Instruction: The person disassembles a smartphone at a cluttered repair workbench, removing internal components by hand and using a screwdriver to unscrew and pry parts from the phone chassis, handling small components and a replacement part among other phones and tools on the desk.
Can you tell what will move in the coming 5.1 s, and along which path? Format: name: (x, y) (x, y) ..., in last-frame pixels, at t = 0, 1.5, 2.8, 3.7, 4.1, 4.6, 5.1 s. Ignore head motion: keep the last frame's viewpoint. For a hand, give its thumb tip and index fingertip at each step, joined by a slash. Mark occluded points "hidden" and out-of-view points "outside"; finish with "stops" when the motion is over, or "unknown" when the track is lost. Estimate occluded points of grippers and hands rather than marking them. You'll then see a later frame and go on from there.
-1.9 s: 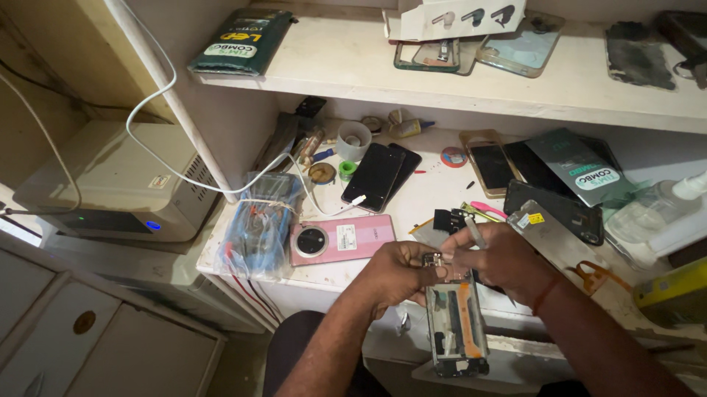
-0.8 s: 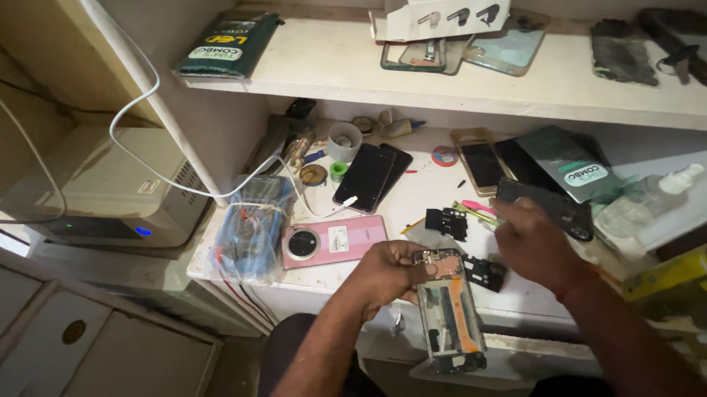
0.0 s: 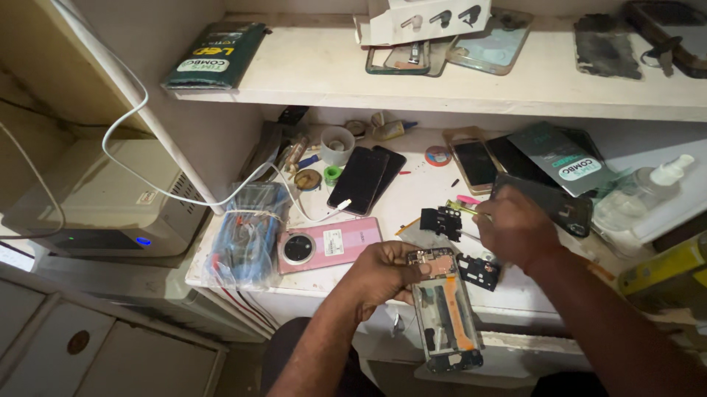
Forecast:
yellow-green screwdriver: (471, 211) (476, 223) (467, 223) (444, 231) (446, 231) (450, 229) (456, 226)
right hand: (480, 219)/(479, 216) (461, 236)/(496, 196) (451, 232)/(482, 194) (443, 238)/(431, 205) (437, 238)/(436, 207) (437, 237)/(442, 199) (438, 231)/(453, 200)

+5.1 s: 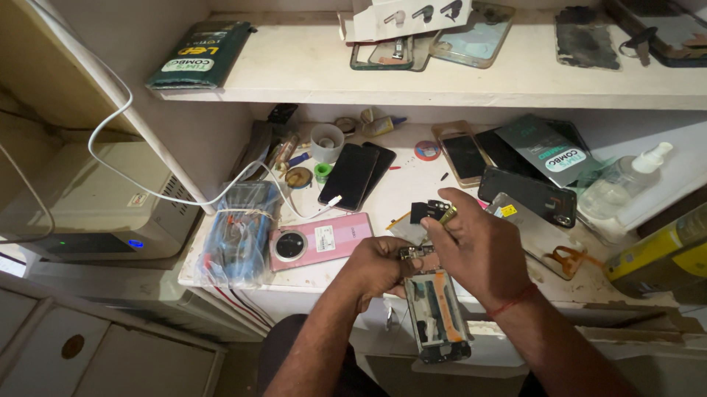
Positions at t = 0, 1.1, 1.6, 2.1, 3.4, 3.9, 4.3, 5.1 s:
yellow-green screwdriver: (444, 218) (442, 218) (444, 215) (444, 215) (415, 252) (412, 254) (412, 254) (424, 244)
right hand: (427, 224)/(441, 193) (436, 225)/(436, 179) (437, 220)/(447, 179) (439, 221)/(445, 176) (430, 259)/(419, 247) (425, 261)/(419, 244) (424, 265)/(422, 245) (429, 257)/(424, 244)

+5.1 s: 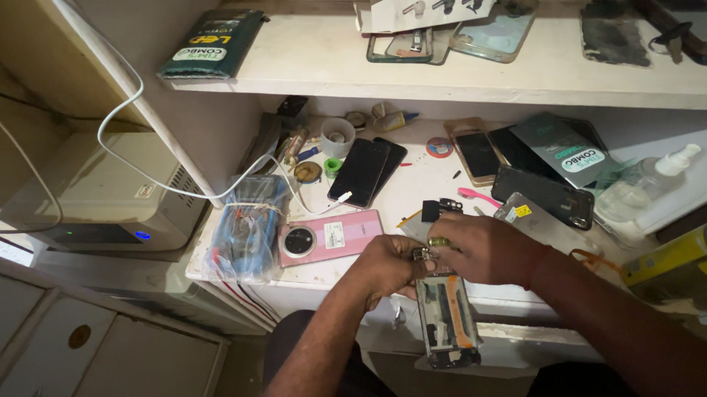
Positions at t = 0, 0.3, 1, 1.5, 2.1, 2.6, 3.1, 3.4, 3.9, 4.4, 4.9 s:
yellow-green screwdriver: (436, 243) (426, 254) (429, 253) (430, 248) (431, 251) (427, 256) (430, 255) (430, 251) (424, 251) (424, 256) (430, 246)
left hand: (436, 265)/(435, 262) (434, 267)/(432, 262) (432, 270)/(432, 264) (434, 268)/(432, 263) (435, 266)/(433, 263) (434, 270)/(433, 259) (433, 273)/(432, 263) (434, 273)/(434, 262) (428, 277)/(435, 262) stops

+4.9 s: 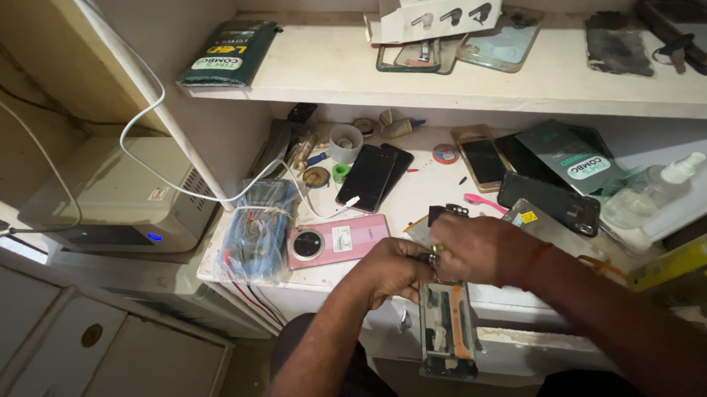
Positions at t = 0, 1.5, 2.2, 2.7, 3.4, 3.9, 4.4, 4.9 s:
opened smartphone chassis: (446, 316) (469, 303) (465, 303) (461, 304) (461, 302) (461, 301) (460, 298) (461, 293)
yellow-green screwdriver: (436, 250) (484, 251) (483, 253) (482, 255) (490, 256) (492, 257) (494, 257) (502, 255)
left hand: (432, 280)/(439, 269) (441, 253)/(434, 253) (450, 254)/(432, 246) (455, 256)/(429, 248) (420, 218)/(412, 207) (416, 173)/(404, 175) (416, 219)/(406, 229) (426, 275)/(416, 275)
right hand: (444, 260)/(441, 242) (458, 262)/(452, 262) (460, 263)/(454, 266) (460, 267)/(458, 271) (460, 262)/(457, 270) (460, 262)/(458, 267) (463, 261)/(465, 273) (471, 256)/(468, 264)

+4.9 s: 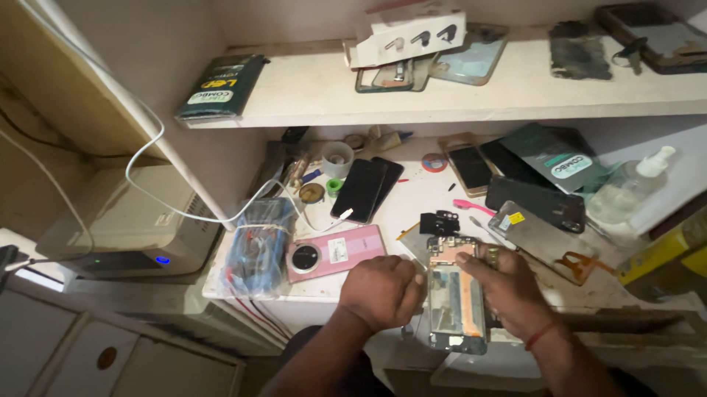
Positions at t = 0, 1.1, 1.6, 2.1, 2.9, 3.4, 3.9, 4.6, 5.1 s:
opened smartphone chassis: (455, 294) (458, 293) (458, 293) (453, 293) (447, 292) (436, 281) (439, 286) (441, 297) (425, 261)
yellow-green screwdriver: (492, 256) (500, 252) (489, 248) (484, 246) (480, 248) (493, 250) (489, 256) (480, 264) (500, 276)
left hand: (418, 279)/(409, 280) (422, 278)/(412, 278) (439, 271)/(435, 281) (434, 271)/(426, 280) (433, 265)/(418, 281) (422, 252)/(410, 269) (431, 271)/(412, 272) (420, 248)/(416, 266) (382, 228)/(390, 245)
right hand: (462, 258)/(460, 266) (464, 257)/(462, 267) (467, 257)/(482, 272) (468, 261)/(478, 275) (469, 263)/(471, 272) (469, 254)/(466, 267) (459, 261)/(457, 274) (455, 266)/(452, 280) (492, 242)/(467, 255)

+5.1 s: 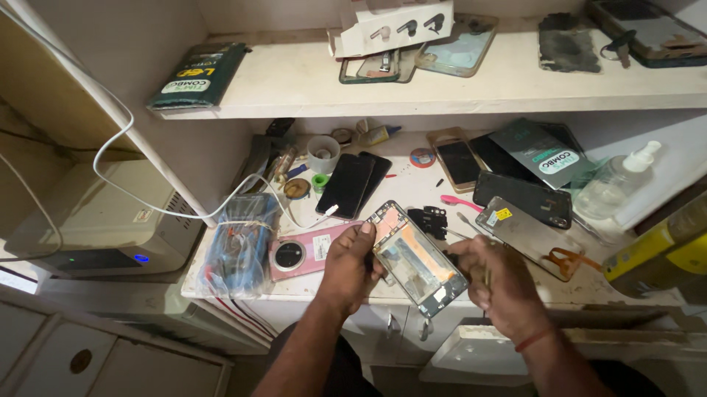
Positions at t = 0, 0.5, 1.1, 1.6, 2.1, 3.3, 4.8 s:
opened smartphone chassis: (412, 258) (394, 258) stops
yellow-green screwdriver: (485, 273) (504, 215) (489, 231) stops
metal tweezers: (464, 237) (464, 237) (464, 237) (464, 237) (464, 237) (464, 237) (500, 310)
left hand: (368, 224)/(376, 242) (354, 218)/(377, 232) (358, 221)/(379, 232) (371, 228)/(390, 234) (375, 230)/(386, 228) (381, 234)/(386, 222) (378, 232)/(379, 223)
right hand: (480, 239)/(455, 253) (505, 238)/(498, 211) (461, 241)/(450, 250) (429, 293)/(422, 264) (418, 309)/(412, 274) (487, 225)/(487, 222) (462, 288)/(477, 286)

